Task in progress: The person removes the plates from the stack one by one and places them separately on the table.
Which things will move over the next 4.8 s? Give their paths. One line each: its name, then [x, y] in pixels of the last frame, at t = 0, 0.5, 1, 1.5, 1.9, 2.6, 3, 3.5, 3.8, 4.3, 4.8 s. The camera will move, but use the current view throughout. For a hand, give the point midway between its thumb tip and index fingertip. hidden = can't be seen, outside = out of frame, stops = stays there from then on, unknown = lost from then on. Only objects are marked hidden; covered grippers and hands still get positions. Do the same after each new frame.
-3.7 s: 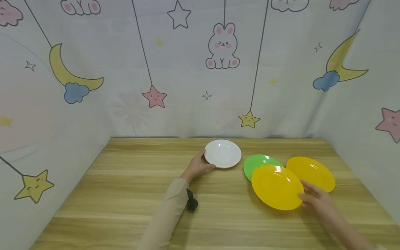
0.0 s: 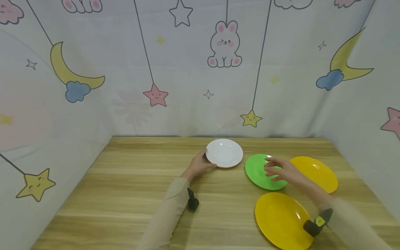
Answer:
right hand: [260, 163] [243, 153] [239, 152] [234, 154] stops

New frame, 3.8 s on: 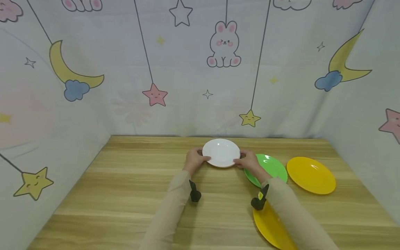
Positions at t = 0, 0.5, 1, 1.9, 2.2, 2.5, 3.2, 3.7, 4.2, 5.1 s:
small white plate: [221, 153] [221, 153] [219, 152] [211, 149] [206, 149] [199, 148] [184, 151] [180, 156] [179, 161] [176, 163]
left hand: [205, 153] [203, 153] [200, 151] [191, 148] [187, 147] [180, 147] [165, 149] [161, 153] [161, 159] [157, 163]

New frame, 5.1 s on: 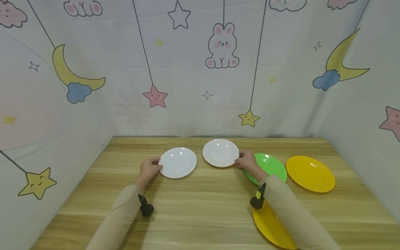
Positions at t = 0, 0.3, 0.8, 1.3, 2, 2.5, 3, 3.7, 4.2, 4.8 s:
left hand: [159, 163] [158, 161] [163, 152] [187, 148] [199, 153] [200, 153] [205, 154] [205, 154] [201, 151] [198, 146]

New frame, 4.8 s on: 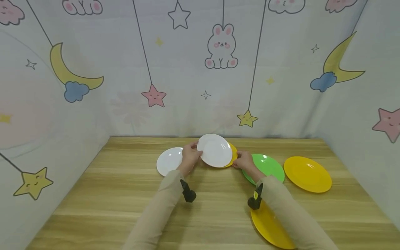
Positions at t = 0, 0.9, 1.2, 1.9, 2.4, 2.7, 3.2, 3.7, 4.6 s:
small white plate: [214, 151] [191, 144] [181, 143] [164, 147] [150, 151] [142, 153] [134, 159] [137, 160] [135, 163]
small yellow plate: [234, 155] [234, 155] [234, 155] [234, 155] [234, 155] [234, 155] [234, 155] [234, 155] [217, 150]
left hand: [197, 146] [173, 142] [164, 141] [146, 147] [132, 152] [124, 156] [116, 163] [119, 166] [117, 170]

